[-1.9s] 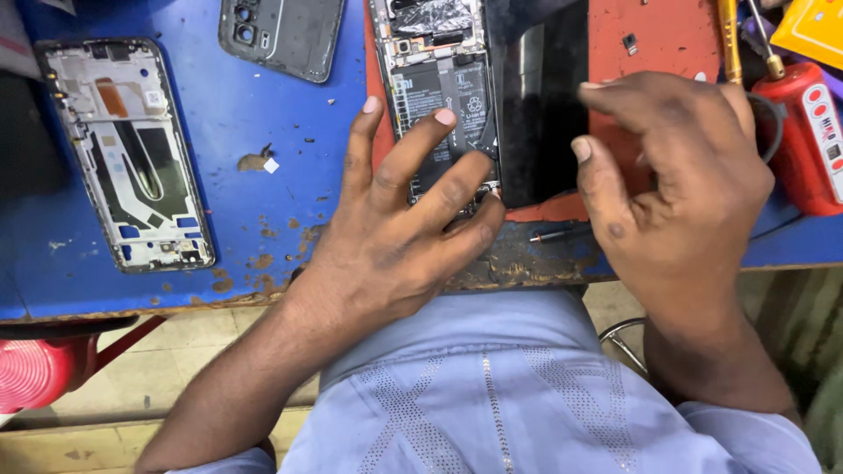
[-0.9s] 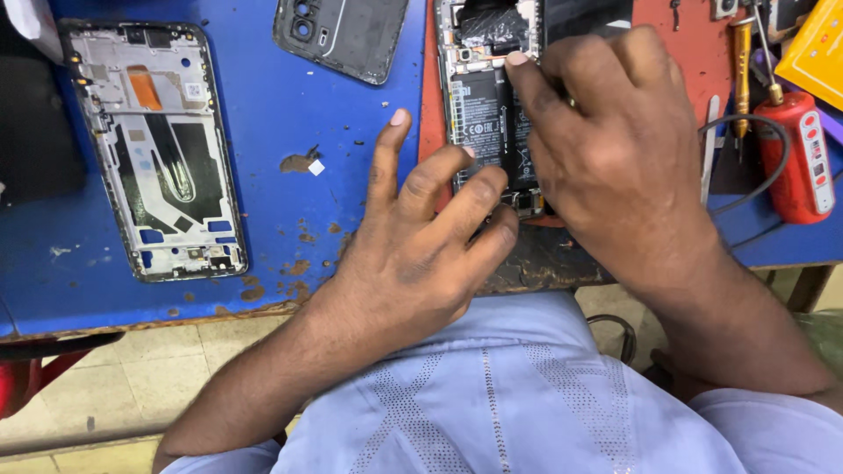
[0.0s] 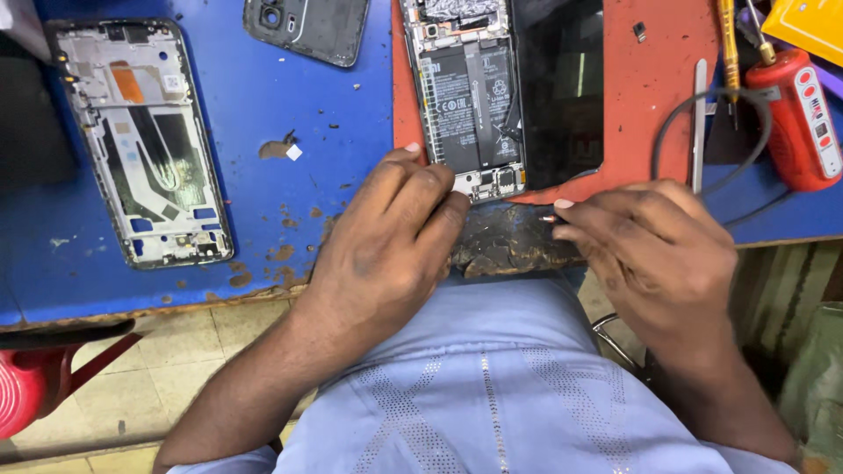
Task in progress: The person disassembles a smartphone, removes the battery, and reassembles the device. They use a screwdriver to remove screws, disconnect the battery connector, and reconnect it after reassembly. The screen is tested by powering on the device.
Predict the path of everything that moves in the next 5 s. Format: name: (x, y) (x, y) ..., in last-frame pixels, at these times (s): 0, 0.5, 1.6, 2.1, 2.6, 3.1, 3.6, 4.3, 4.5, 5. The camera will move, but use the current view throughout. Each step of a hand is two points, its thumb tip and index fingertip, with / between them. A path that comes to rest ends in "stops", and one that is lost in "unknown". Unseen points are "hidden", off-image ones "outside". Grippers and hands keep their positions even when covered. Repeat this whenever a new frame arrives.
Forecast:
opened smartphone with exposed battery: (464, 87) (469, 82) (461, 83) (462, 83) (462, 82) (459, 78) (471, 74) (469, 70) (465, 72) (461, 71)
black charging cable: (657, 147) (631, 170) (628, 185) (624, 194) (624, 198) (639, 230) stops
left hand: (443, 232)/(459, 195) (471, 221)/(482, 188) (476, 212)/(488, 172) (478, 215)/(489, 171) (476, 219)/(489, 172) (469, 224)/(483, 186) (437, 206)/(456, 172) (474, 223)/(506, 177) (481, 223)/(506, 186) (484, 225)/(502, 186)
right hand: (563, 228)/(571, 206) (524, 222)/(533, 198) (524, 223)/(528, 193) (510, 222)/(519, 211) (501, 218)/(505, 204) (759, 159)/(760, 163) (804, 139)/(793, 134) (765, 147)/(755, 143) (750, 145)/(748, 138) (732, 142)/(739, 129)

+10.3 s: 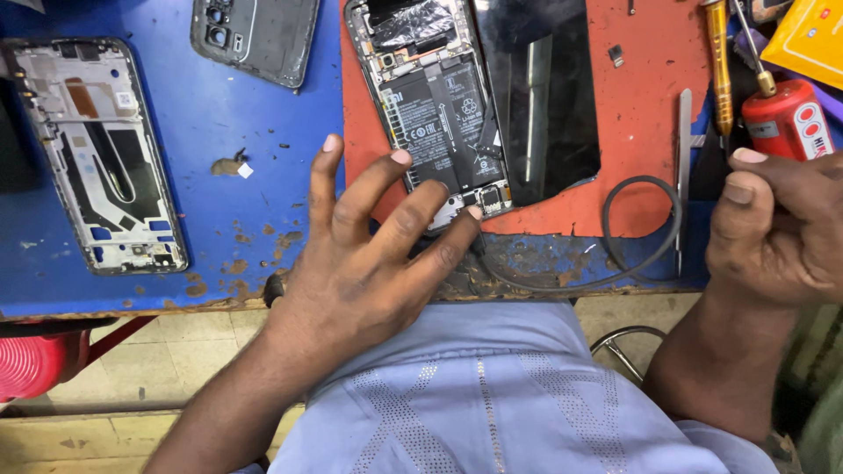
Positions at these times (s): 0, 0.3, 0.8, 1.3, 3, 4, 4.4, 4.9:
left hand: (445, 252)/(466, 224) (441, 247)/(449, 224) (439, 245)/(444, 213) (438, 237)/(447, 195) (429, 222)/(434, 165) (429, 235)/(435, 182) (433, 235)/(436, 181) (438, 235)/(436, 182)
right hand: (748, 176)/(761, 153) (753, 174)/(767, 150) (770, 170)/(782, 144) (752, 132)/(755, 105) outside (479, 106)/(449, 66) (472, 132)/(444, 65) (457, 130)/(436, 56)

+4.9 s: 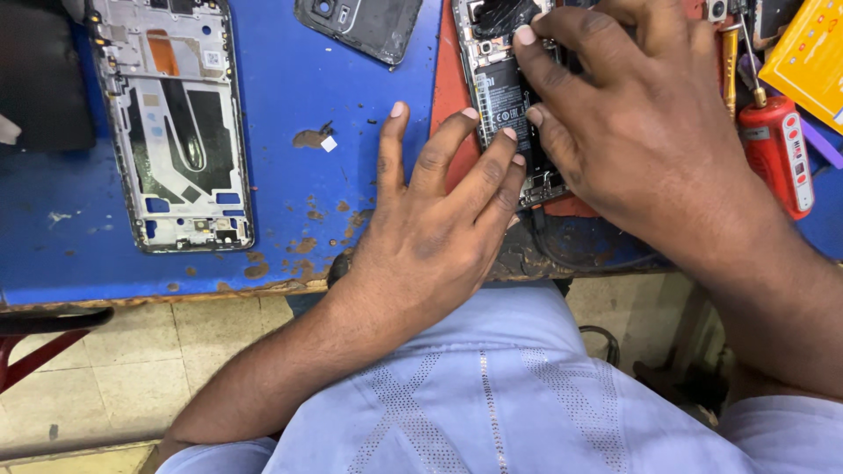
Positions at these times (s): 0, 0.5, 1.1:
right hand: (534, 116)/(532, 50) (517, 122)/(523, 41) (516, 121)/(524, 41)

